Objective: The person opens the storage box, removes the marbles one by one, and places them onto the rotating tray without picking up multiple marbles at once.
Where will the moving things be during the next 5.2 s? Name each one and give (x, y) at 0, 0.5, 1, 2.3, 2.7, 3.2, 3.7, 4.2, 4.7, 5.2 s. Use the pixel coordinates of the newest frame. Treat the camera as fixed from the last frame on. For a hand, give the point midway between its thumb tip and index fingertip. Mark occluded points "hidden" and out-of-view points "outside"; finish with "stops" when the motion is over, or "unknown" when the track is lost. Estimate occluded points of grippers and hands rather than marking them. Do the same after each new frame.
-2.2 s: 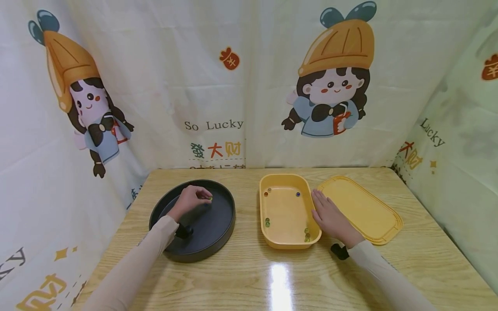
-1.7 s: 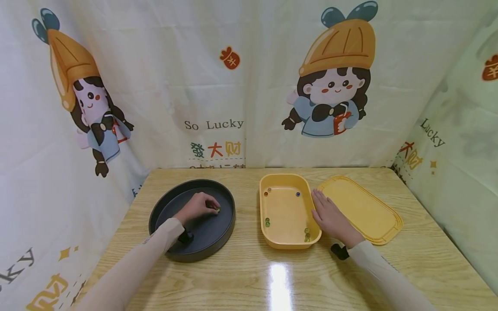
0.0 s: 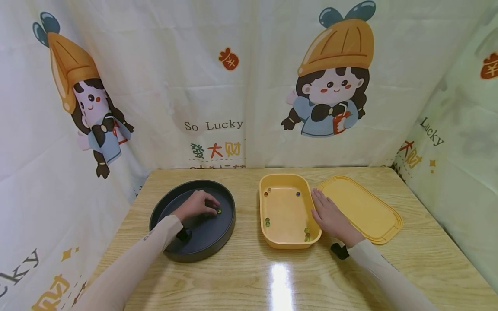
left hand: (217, 212) (222, 200) (242, 184) (304, 181) (301, 187) (302, 193) (301, 196) (301, 198) (304, 199) (305, 200)

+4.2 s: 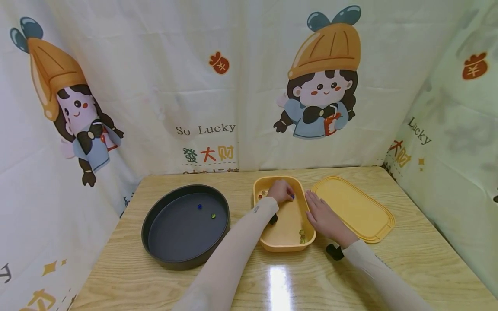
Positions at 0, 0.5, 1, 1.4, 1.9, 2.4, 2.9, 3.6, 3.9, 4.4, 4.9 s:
blue glass marble: (293, 198) (296, 199) (296, 197) (294, 199) (280, 198) (245, 194) (213, 197) (193, 205) (188, 209) stops
left hand: (295, 199) (298, 201) (298, 201) (296, 203) (283, 202) (245, 196) (212, 199) (191, 208) (186, 212) stops

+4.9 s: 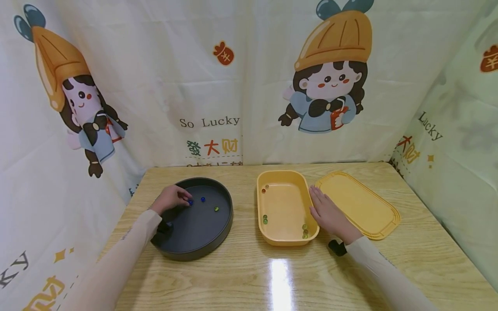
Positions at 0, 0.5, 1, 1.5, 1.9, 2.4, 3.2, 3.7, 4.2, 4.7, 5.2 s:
left hand: (187, 202) (185, 186) (220, 177) (273, 175) (301, 192) (305, 209) (304, 224) (304, 229) (307, 231) (306, 232) (306, 228)

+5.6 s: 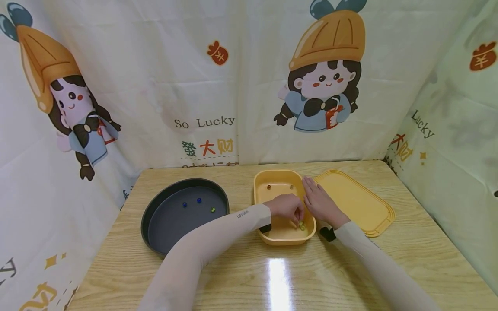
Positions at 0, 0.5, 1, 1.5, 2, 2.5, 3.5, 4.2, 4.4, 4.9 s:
yellow glass marble: (300, 224) (300, 219) (296, 213) (285, 210) (264, 210) (220, 201) (197, 211) (198, 204) stops
left hand: (301, 226) (300, 222) (297, 216) (286, 214) (265, 213) (221, 204) (197, 214) (200, 204) (217, 194) (266, 181)

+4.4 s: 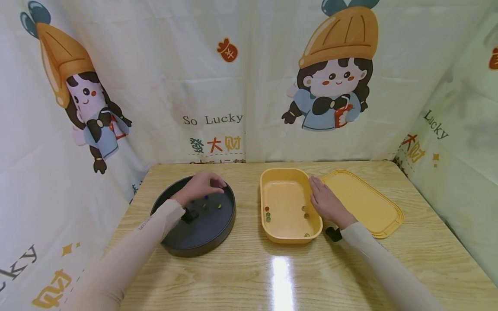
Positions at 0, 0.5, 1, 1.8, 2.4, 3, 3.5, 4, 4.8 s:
clear glass marble: (303, 208) (303, 208) (303, 208) (303, 208) (303, 208) (304, 209) (304, 205) (302, 194) (293, 189)
left hand: (224, 191) (273, 179) (303, 185) (308, 203) (308, 209) (306, 212) (307, 206) (304, 196) (296, 192)

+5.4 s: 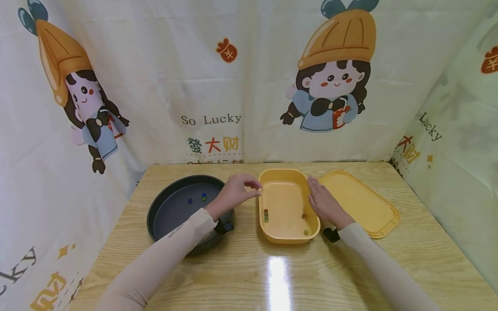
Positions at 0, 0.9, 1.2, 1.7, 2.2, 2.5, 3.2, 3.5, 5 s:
clear glass marble: (260, 190) (210, 195) (207, 201) (205, 206) stops
left hand: (262, 193) (210, 197) (206, 202) (204, 208) (203, 208) (200, 205) (216, 181) (256, 178) (307, 217)

